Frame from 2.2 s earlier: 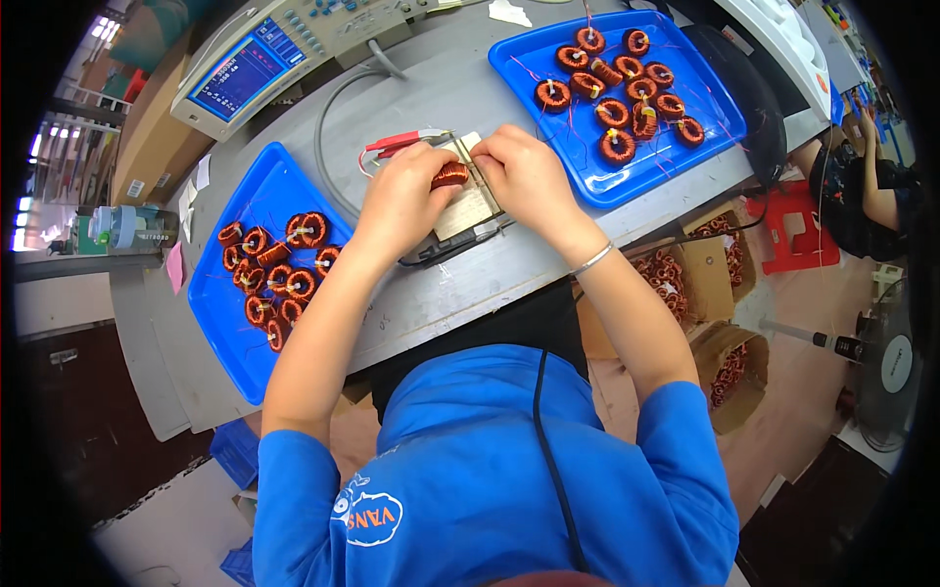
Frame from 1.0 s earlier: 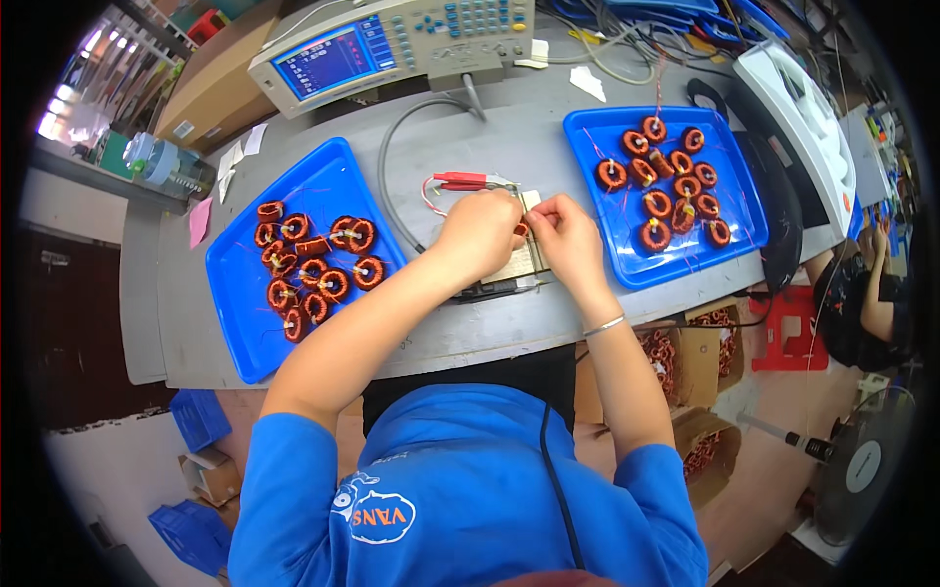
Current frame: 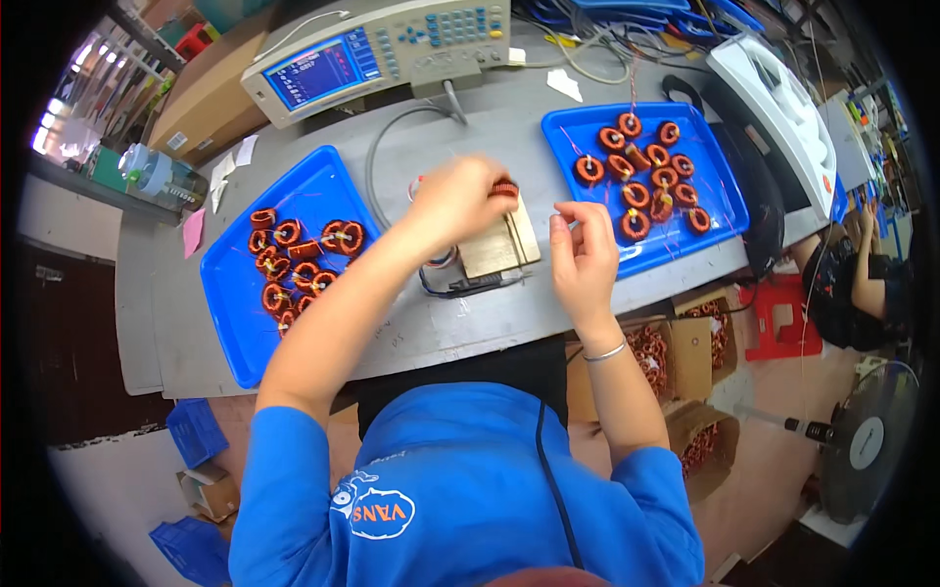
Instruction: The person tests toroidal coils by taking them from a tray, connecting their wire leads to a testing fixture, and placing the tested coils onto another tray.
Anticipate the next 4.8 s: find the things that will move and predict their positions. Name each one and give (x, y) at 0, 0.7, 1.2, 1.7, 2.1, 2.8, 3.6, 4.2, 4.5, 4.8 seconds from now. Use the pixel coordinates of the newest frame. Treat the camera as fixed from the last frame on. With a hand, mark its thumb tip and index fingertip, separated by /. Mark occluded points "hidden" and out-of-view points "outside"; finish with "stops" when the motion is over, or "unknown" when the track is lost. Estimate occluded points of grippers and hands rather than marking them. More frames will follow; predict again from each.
copper-wound toroidal coil: (502, 191) (590, 169) (566, 177) (594, 164) stops
copper-wound toroidal coil: (288, 232) (288, 232) (288, 232) (288, 232) (288, 232) (241, 187) (375, 277) (481, 258) (499, 233) (499, 229)
left hand: (512, 207)/(506, 192) (593, 181)/(586, 172) (575, 189)/(567, 176) (599, 169)/(596, 155) (358, 149)/(348, 140) (244, 177)/(241, 163) (379, 245)/(410, 217) (495, 265)/(498, 236) (502, 238)/(499, 218) (497, 238)/(494, 218)

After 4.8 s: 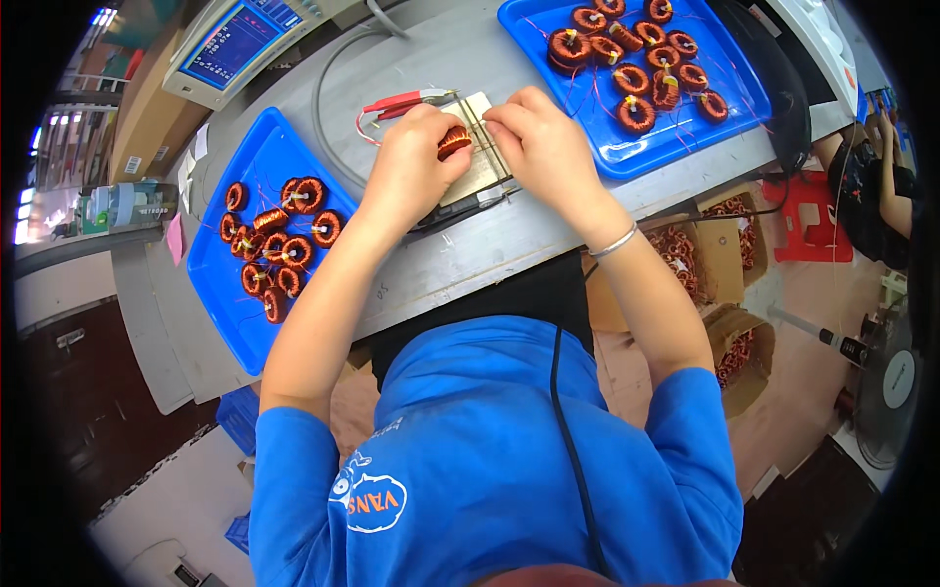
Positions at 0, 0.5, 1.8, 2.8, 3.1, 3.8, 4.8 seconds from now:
copper-wound toroidal coil: (454, 142) (465, 139) (465, 127) (595, 90) stops
copper-wound toroidal coil: (310, 195) (310, 195) (310, 195) (308, 190) (229, 192) (403, 211) (458, 159)
left hand: (465, 152)/(458, 129) (470, 149)/(461, 140) (481, 137)/(473, 127) (312, 201)/(315, 174) (245, 177)/(253, 132) (429, 214)/(427, 175) (486, 179)/(484, 149)
right hand: (491, 126)/(492, 121) (493, 136)/(485, 127) (507, 131)/(501, 111) (514, 188)/(496, 187) (486, 197)/(473, 182) (469, 218)/(463, 184) (502, 144)/(495, 134)

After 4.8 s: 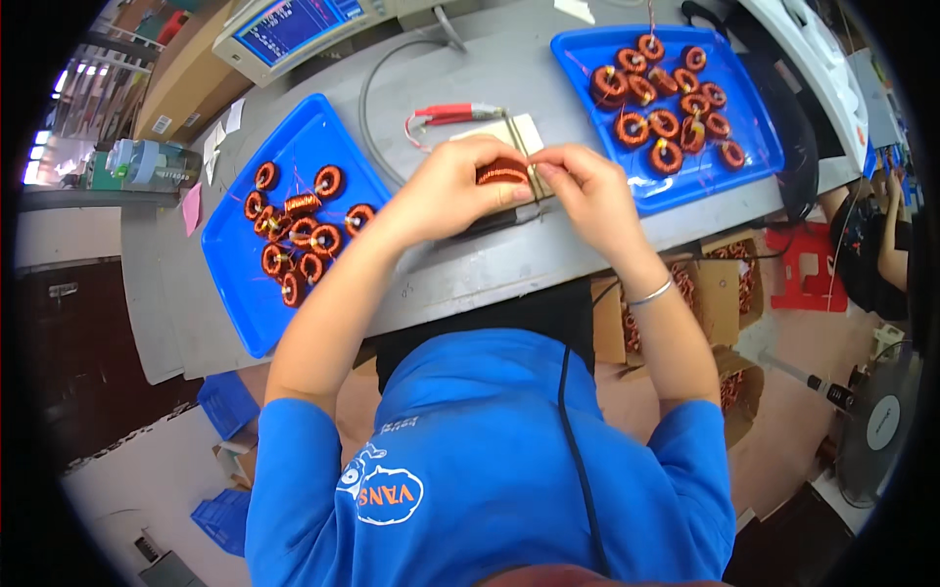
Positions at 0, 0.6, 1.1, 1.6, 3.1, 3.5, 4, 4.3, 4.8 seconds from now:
copper-wound toroidal coil: (502, 175) (506, 158) (516, 165) hidden (680, 103) stops
copper-wound toroidal coil: (360, 220) (360, 220) (360, 220) (360, 220) (346, 230) (382, 205) (506, 212) (494, 162) (506, 159)
left hand: (524, 196)/(524, 169) (508, 167)/(500, 156) (513, 169)/(505, 160) (517, 168)/(508, 160) (347, 240)/(349, 208) (414, 226)/(401, 153) (517, 229)/(530, 193) (512, 176)/(508, 145) (504, 167)/(504, 156)
right hand: (540, 167)/(535, 157) (534, 153)/(526, 142) (538, 163)/(527, 148) (534, 159)/(526, 147) (723, 108)/(719, 84) (511, 159)/(480, 120) (538, 199)/(528, 194) (528, 147)/(523, 145) (529, 145)/(523, 145)

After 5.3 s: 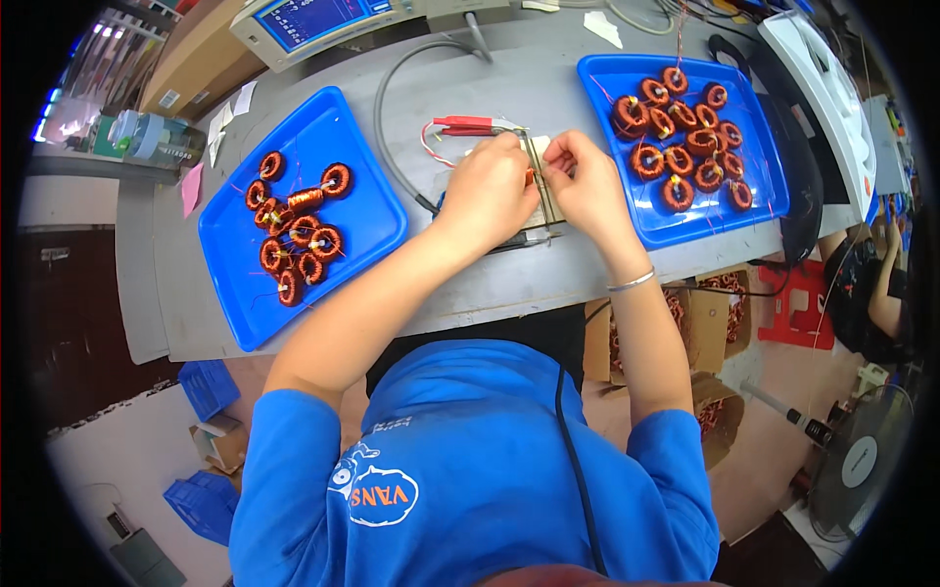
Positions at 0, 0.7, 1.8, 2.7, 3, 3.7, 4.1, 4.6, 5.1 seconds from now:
copper-wound toroidal coil: (530, 176) (535, 175) (717, 133) (701, 146) stops
copper-wound toroidal coil: (336, 181) (336, 181) (338, 172) (386, 182) (476, 217) (514, 175) (520, 171) (529, 172) (530, 171)
left hand: (527, 183)/(524, 173) (527, 183)/(523, 175) (344, 192)/(332, 155) (414, 203)/(431, 147) (509, 258)/(513, 219) (526, 185)/(523, 165) (525, 178)/(523, 166) (531, 181)/(525, 172) (534, 178)/(530, 167)
right hand: (550, 169)/(551, 157) (550, 170)/(556, 160) (749, 145)/(748, 141) (608, 297)/(529, 217) (520, 226)/(507, 221) (551, 164)/(546, 157) (555, 172)/(548, 163) (559, 179)/(546, 170) (565, 177)/(550, 169)

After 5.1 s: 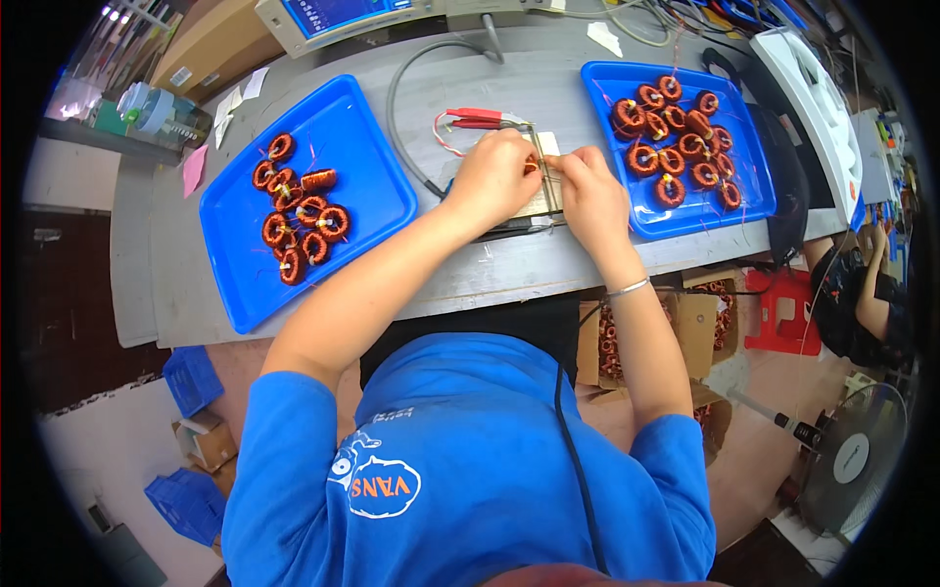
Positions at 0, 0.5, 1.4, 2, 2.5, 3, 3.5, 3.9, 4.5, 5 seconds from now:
copper-wound toroidal coil: (530, 166) (702, 109) (698, 122) stops
copper-wound toroidal coil: (319, 181) (334, 176) (404, 160) (531, 168) (528, 178) (524, 169) (535, 173) (533, 171) (530, 168) (528, 166)
left hand: (533, 172)/(531, 162) (356, 163)/(350, 134) (411, 142)/(434, 103) (533, 190)/(546, 148) (524, 199)/(529, 171) (520, 179)/(515, 165) stops
right hand: (563, 171)/(549, 164) (734, 120)/(729, 111) (549, 146)/(539, 112) (523, 198)/(519, 156) (544, 176)/(538, 173) (549, 163)/(552, 161) (546, 162)/(556, 165) (547, 167)/(558, 171) (549, 166)/(559, 170) (549, 162)/(559, 161)

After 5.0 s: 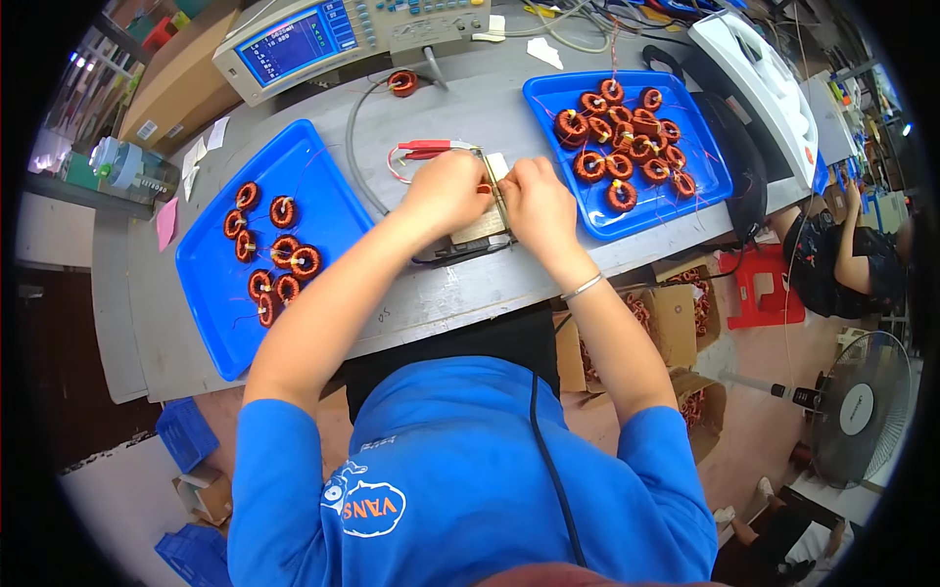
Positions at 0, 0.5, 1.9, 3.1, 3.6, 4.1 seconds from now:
copper-wound toroidal coil: (483, 189) (556, 176) hidden (654, 141) stops
copper-wound toroidal coil: (402, 82) (402, 82) (512, 199) (452, 202) (469, 186) hidden
left hand: (482, 197)/(477, 188) (445, 147)/(441, 111) (492, 228)/(484, 177) (473, 217)/(465, 188) (483, 200)/(477, 180) (475, 197)/(468, 193)
right hand: (504, 183)/(514, 180) (599, 154)/(587, 131) (537, 183)/(494, 152) (563, 214)/(561, 212) (507, 186)/(503, 177) (504, 189)/(498, 186)

